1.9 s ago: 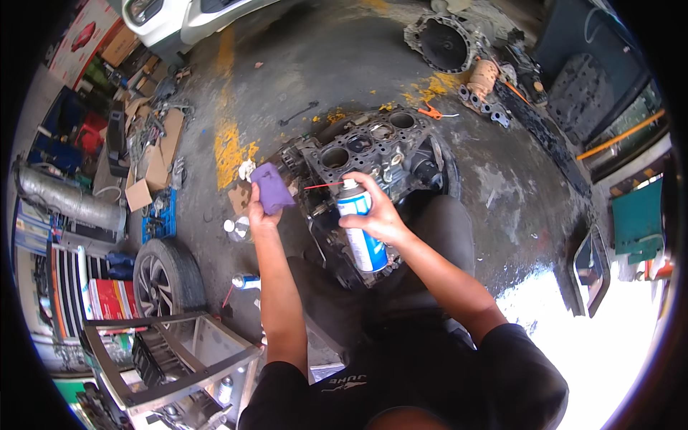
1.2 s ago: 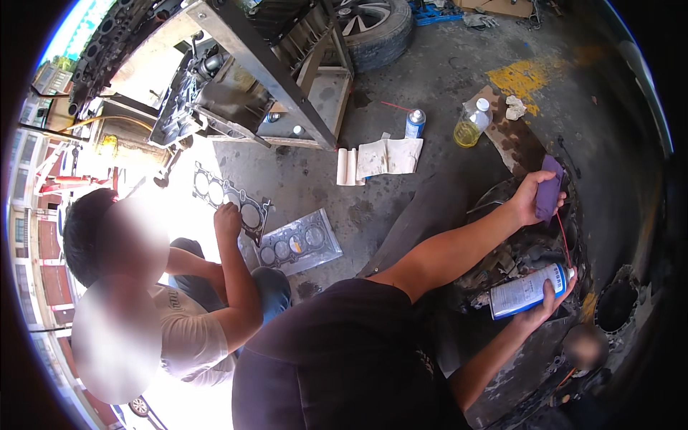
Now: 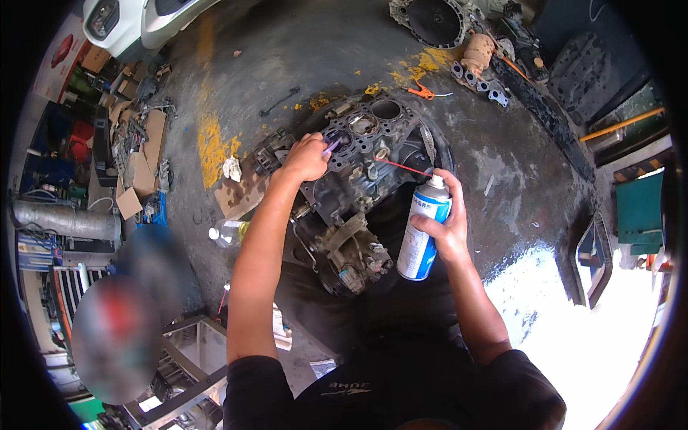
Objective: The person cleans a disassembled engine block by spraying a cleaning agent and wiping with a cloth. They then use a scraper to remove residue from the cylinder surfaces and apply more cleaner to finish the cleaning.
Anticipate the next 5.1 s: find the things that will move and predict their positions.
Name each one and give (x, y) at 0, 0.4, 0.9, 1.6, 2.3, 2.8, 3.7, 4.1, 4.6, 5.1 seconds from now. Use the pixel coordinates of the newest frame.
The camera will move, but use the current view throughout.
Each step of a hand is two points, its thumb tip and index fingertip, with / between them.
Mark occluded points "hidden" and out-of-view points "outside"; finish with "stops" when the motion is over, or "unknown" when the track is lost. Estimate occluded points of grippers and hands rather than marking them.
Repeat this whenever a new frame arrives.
blue and white spray can with red straw: (424, 231) (411, 213) (415, 209) (419, 212) (398, 196) (337, 232) (357, 275) (345, 269) (275, 254) (285, 213)
purple cloth: (331, 146) (330, 148) (325, 137) (319, 136) (285, 166) (321, 196) (349, 242) (391, 158) (349, 128) (345, 120)
left hand: (327, 156)/(327, 150) (329, 153)/(332, 146) (325, 142)/(326, 139) (318, 142)/(322, 139) (266, 156)/(286, 141) (310, 200)/(318, 194) (357, 242)/(364, 233) (359, 283)/(306, 235) (279, 248)/(249, 244) (280, 201)/(263, 202)
right hand: (413, 220)/(436, 172) (397, 202)/(415, 159) (401, 204)/(416, 163) (403, 210)/(419, 167) (385, 183)/(408, 143) (341, 172)/(335, 159) (342, 266)/(344, 246) (384, 141)/(383, 134) (346, 139)/(344, 128) (361, 130)/(344, 128)

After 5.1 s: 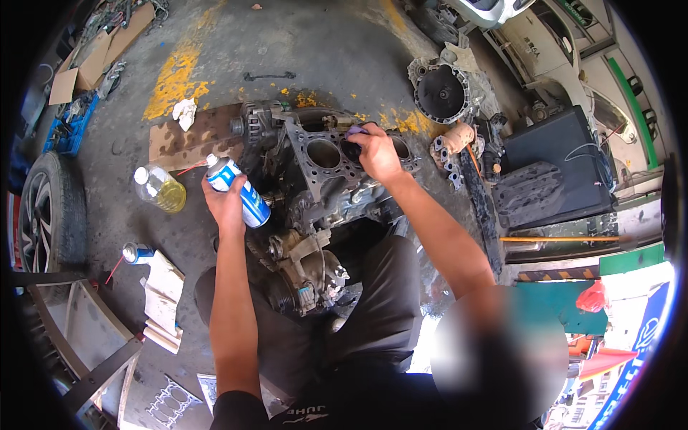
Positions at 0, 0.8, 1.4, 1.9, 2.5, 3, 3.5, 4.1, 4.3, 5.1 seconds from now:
blue and white spray can with red straw: (239, 193) (233, 186) (229, 184) (232, 185) (229, 180) (231, 181) (226, 181) (225, 182) (226, 182) (233, 178)
purple cloth: (356, 132) (355, 132) (353, 130) (356, 134) (353, 131) (361, 129) (357, 129) (363, 124) (360, 124) (344, 143)
right hand: (364, 150)/(350, 139) (369, 145)/(350, 137) (369, 144)/(351, 136) (370, 148)/(351, 138) (367, 146)/(349, 136) (370, 145)/(355, 135) (367, 149)/(351, 137) (358, 132)/(356, 123) (355, 128)/(355, 120) (359, 150)/(342, 140)

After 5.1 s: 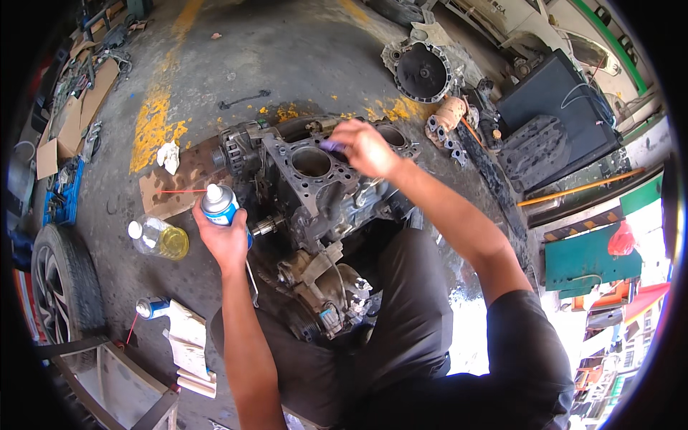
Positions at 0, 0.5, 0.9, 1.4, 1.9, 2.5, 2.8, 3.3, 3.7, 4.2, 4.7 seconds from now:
purple cloth: (330, 145) (339, 161) (328, 157) (327, 158) (322, 145) (336, 154) (342, 141) (345, 148) (335, 139) (332, 134) (336, 141)
right hand: (348, 149)/(327, 143) (348, 171)/(349, 161) (333, 161)/(334, 160) (336, 162)/(331, 159) (331, 157)/(325, 151) (343, 158)/(337, 149) (339, 146)/(343, 145) (338, 156)/(344, 155) (332, 149)/(344, 147) (331, 149)/(344, 146) (331, 147)/(341, 141)

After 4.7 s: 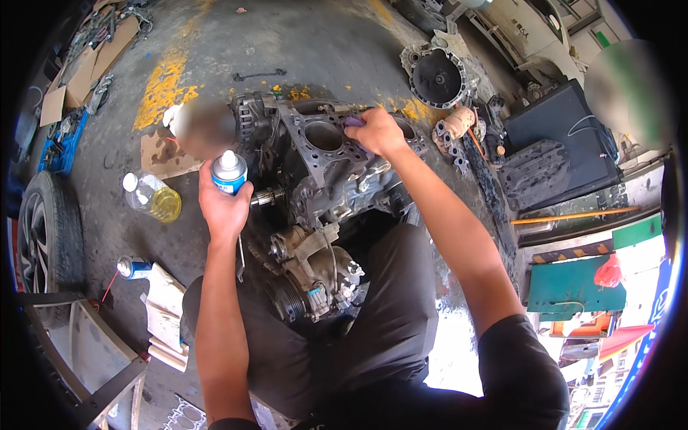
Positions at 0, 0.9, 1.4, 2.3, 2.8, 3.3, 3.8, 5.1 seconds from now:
blue and white spray can with red straw: (229, 175) (235, 198) (314, 201) (302, 188) (150, 350) (202, 334) stops
purple cloth: (354, 124) (437, 231) (352, 230) (346, 223) (334, 245) (212, 225) stops
left hand: (246, 183)/(220, 158) (225, 165)/(193, 138) (333, 174)/(327, 127) (331, 155)/(325, 109) (150, 342)/(127, 349) (215, 328)/(187, 329) (192, 342)/(186, 342) (178, 305)/(169, 312)
right hand: (347, 130)/(356, 127) (443, 221)/(441, 224) (369, 220)/(366, 221) (362, 212)/(357, 209) (315, 247)/(312, 227) (198, 228)/(195, 195) (328, 237)/(324, 250) (360, 284)/(355, 296)

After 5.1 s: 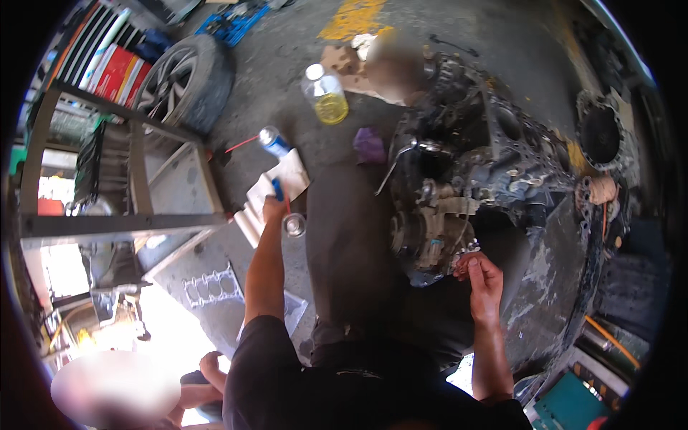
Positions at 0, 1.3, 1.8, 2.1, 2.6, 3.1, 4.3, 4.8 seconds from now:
blue-handled metal scraper: (277, 189) (544, 205) (550, 162) (549, 161) (547, 164) (544, 162) (537, 161) (531, 153)
left hand: (283, 197)/(269, 199) (485, 111)/(469, 86) (488, 116)/(473, 91) (490, 117)/(475, 92) unknown
right hand: (470, 257)/(458, 265) (551, 215)/(545, 197) (560, 180)/(551, 165) (557, 176)/(547, 164) (554, 180)/(545, 166) (550, 180)/(542, 164) (540, 179)/(535, 170) (533, 177)/(528, 165)

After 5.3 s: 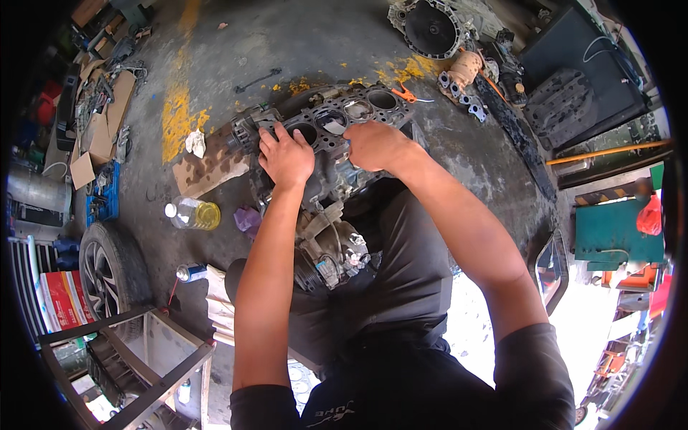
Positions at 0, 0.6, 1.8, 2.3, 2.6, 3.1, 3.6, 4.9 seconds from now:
blue-handled metal scraper: (344, 132) (346, 152) (356, 146) (350, 144) (348, 151) (357, 153) (370, 136) (365, 145)
left hand: (295, 131)/(275, 123) (334, 149)/(336, 139) (269, 116)/(268, 126) stops
right hand: (356, 152)/(354, 144) (339, 176)/(334, 136) (342, 144)/(335, 134) (335, 141)/(331, 131) (334, 144)/(331, 132) (337, 144)/(333, 134) (341, 141)/(338, 132) (345, 142)/(338, 134)

